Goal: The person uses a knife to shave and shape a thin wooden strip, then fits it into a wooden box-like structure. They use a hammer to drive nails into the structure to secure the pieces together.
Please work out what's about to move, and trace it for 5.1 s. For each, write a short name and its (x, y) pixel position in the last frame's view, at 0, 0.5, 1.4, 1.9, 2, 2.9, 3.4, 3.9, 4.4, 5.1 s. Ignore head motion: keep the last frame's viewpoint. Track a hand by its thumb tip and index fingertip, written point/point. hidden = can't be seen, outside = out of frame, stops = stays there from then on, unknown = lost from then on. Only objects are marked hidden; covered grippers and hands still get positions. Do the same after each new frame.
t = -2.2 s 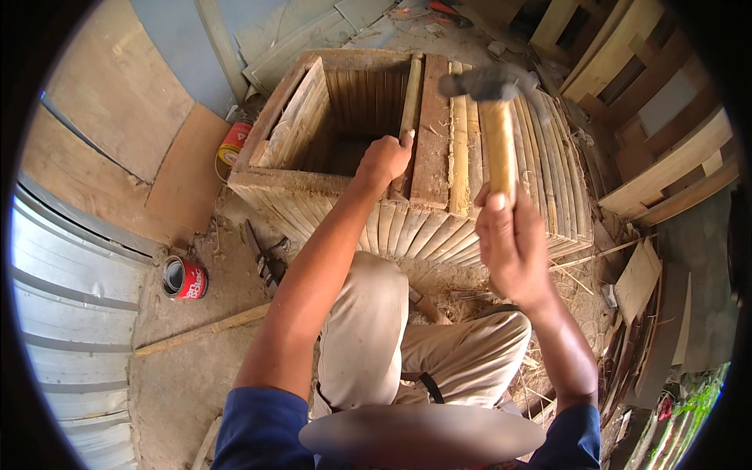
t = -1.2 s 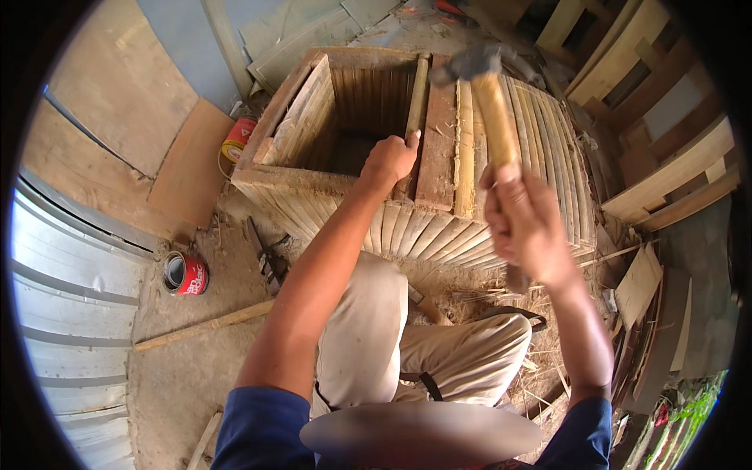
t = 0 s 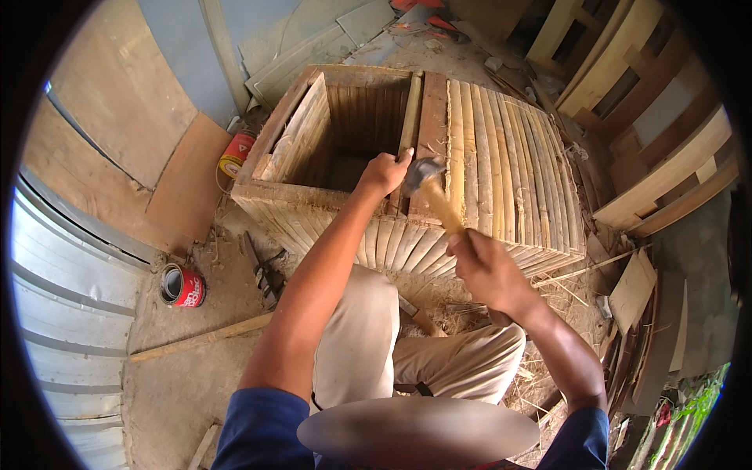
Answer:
claw hammer with wooden handle: (445, 213) (476, 178) (467, 193) (406, 240) (436, 195) (505, 174) (584, 172) (586, 200) (550, 227) (532, 192)
thin bamboo strip: (409, 134) (409, 135) (410, 136) (410, 135) (403, 189) (409, 137) stops
right hand: (452, 231)/(453, 243) (488, 214)/(473, 236) (490, 232)/(479, 263) (463, 260)/(453, 287) (496, 240)/(466, 280) (520, 232)/(494, 270) (562, 243)/(512, 265) (560, 256)/(507, 273) (532, 257)/(489, 270) (523, 254)/(499, 290)

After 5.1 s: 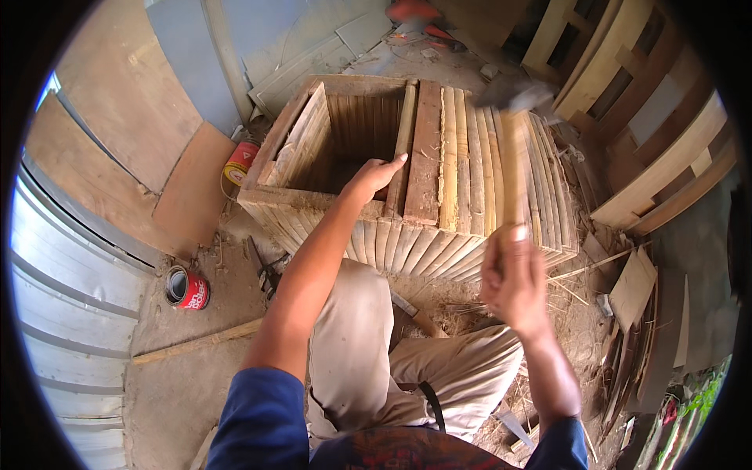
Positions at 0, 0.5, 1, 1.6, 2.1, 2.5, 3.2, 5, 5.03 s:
claw hammer with wooden handle: (516, 182) (470, 132) (504, 117) (473, 186) (439, 228) (503, 202) (493, 189) (428, 254) (433, 249)
left hand: (406, 157)/(394, 174) (405, 158)/(402, 174) (409, 159)/(405, 171) (409, 158)/(405, 176) (406, 158)/(402, 177) (406, 158)/(397, 177) (407, 159)/(402, 175) (374, 146)/(377, 152) (377, 147)/(379, 151)
right hand: (510, 239)/(491, 276) (501, 201)/(481, 251) (517, 197)/(488, 237) (476, 227)/(458, 262) (459, 228)/(451, 267) (491, 243)/(464, 263) (502, 237)/(482, 274) (442, 270)/(436, 297) (448, 271)/(442, 299)

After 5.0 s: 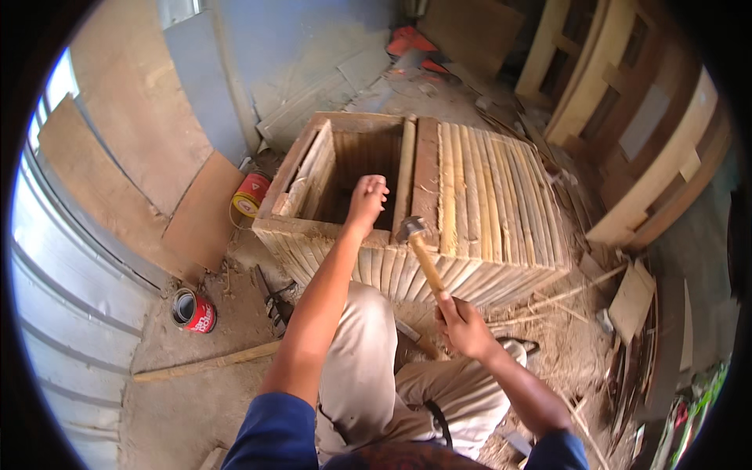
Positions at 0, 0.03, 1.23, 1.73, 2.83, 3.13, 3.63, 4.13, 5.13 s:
claw hammer with wooden handle: (430, 270) (434, 266) (468, 250) (428, 267) (434, 232) (418, 266) (428, 268) (431, 271) (466, 343)
left hand: (379, 176)/(381, 181) (381, 177)/(383, 181) (362, 166)/(380, 180) (355, 163)/(378, 175) (351, 163)/(378, 173) (350, 165)/(378, 174) (351, 165)/(376, 175) (360, 167)/(377, 179) (402, 156)/(388, 165)
right hand: (443, 284)/(439, 310) (449, 284)/(444, 311) (449, 279)/(446, 295) (442, 287)/(438, 301) (460, 268)/(452, 307) (437, 279)/(436, 306) (438, 281)/(437, 310) (435, 293)/(434, 322) (444, 365)/(436, 374)

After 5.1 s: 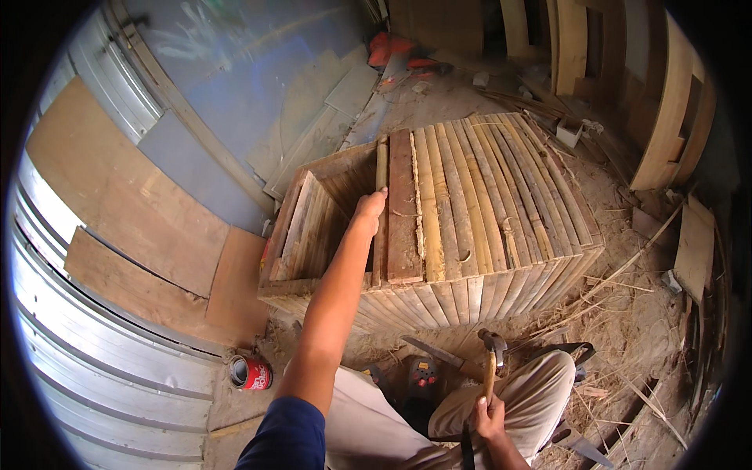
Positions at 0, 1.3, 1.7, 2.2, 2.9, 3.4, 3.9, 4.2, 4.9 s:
claw hammer with wooden handle: (490, 378) (560, 378) (591, 422) (544, 425) stops
small metal nail: hidden hidden hidden hidden hidden hidden (603, 428) (565, 424) (562, 403)
left hand: (386, 186)/(380, 197) (427, 193)/(414, 181) (579, 377)/(586, 359) (560, 416)/(568, 407) (563, 414)/(568, 406) (564, 418)/(569, 411) (567, 417)/(571, 410) (566, 425)/(568, 418) (564, 404)/(564, 393)
right hand: (480, 397)/(476, 406) (542, 388)/(518, 394) (567, 424)/(555, 431) (522, 431)/(524, 436) (610, 415)/(610, 413) (607, 413)/(609, 413) (600, 426)/(604, 427) (556, 429)/(570, 427) (559, 416)/(573, 414)

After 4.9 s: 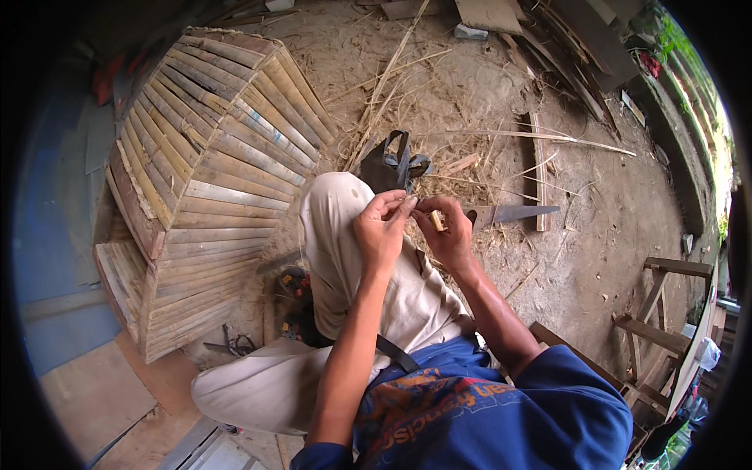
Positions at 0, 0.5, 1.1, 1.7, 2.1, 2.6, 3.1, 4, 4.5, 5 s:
claw hammer with wooden handle: (437, 221) (437, 222) (371, 128) (94, 169) (111, 157) (135, 108) (142, 115) (124, 121) (120, 142) (124, 138)
thin bamboo strip: (122, 211) (122, 211) (122, 211) (122, 211) (122, 211) (119, 190) (130, 194) (130, 195) (128, 198) (127, 191)
small metal nail: (410, 201) (404, 191) (126, 261) (101, 218) (124, 187) hidden hidden hidden hidden (131, 200)
left hand: (410, 200)/(403, 191) (401, 193)/(396, 189) (127, 270)/(130, 258) (100, 221)/(103, 218) (121, 187)/(128, 189) (126, 186)/(128, 189) (132, 187)/(134, 191) (133, 182)/(135, 190) (131, 178)/(134, 189) (128, 197)/(133, 198)
right hand: (421, 214)/(432, 200) (432, 239)/(446, 232) (372, 155)/(380, 168) (108, 177)/(115, 147) (120, 168)/(133, 136) (150, 114)/(154, 97) (154, 120)/(161, 102) (138, 127)/(140, 116) (130, 171)/(135, 134) (133, 175)/(141, 134)

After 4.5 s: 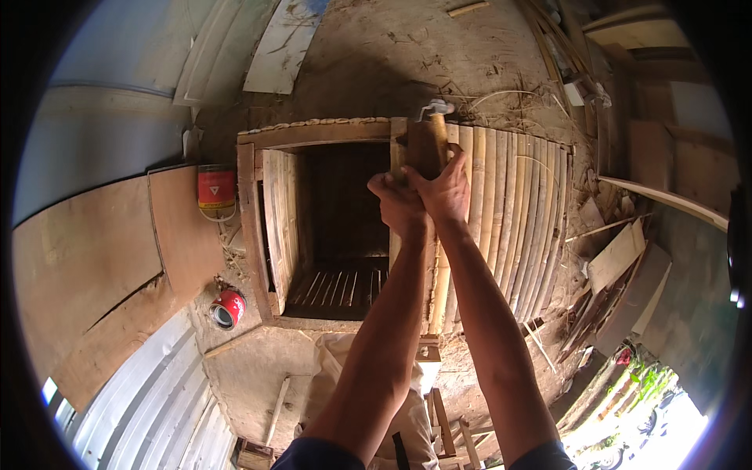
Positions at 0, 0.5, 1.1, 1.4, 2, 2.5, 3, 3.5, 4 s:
claw hammer with wooden handle: (441, 139) (445, 136) (443, 134) (444, 135) (442, 134) (441, 134) (441, 134) (429, 146) (423, 152)
small metal nail: hidden (371, 181) (371, 131) (378, 123) (395, 116) (405, 120) stops
left hand: (399, 172)/(385, 176) (373, 175)/(372, 177) (370, 132)/(371, 127) (377, 123)/(378, 120) (396, 117)/(390, 113) (401, 122)/(397, 115) (404, 123)/(397, 124) stops
right hand: (408, 169)/(452, 147) (402, 170)/(451, 146) (400, 171)/(450, 149) (401, 171)/(449, 149) (396, 172)/(448, 148) (396, 172)/(447, 148) (408, 168)/(446, 142) (430, 169)/(442, 151) (421, 175)/(433, 157)

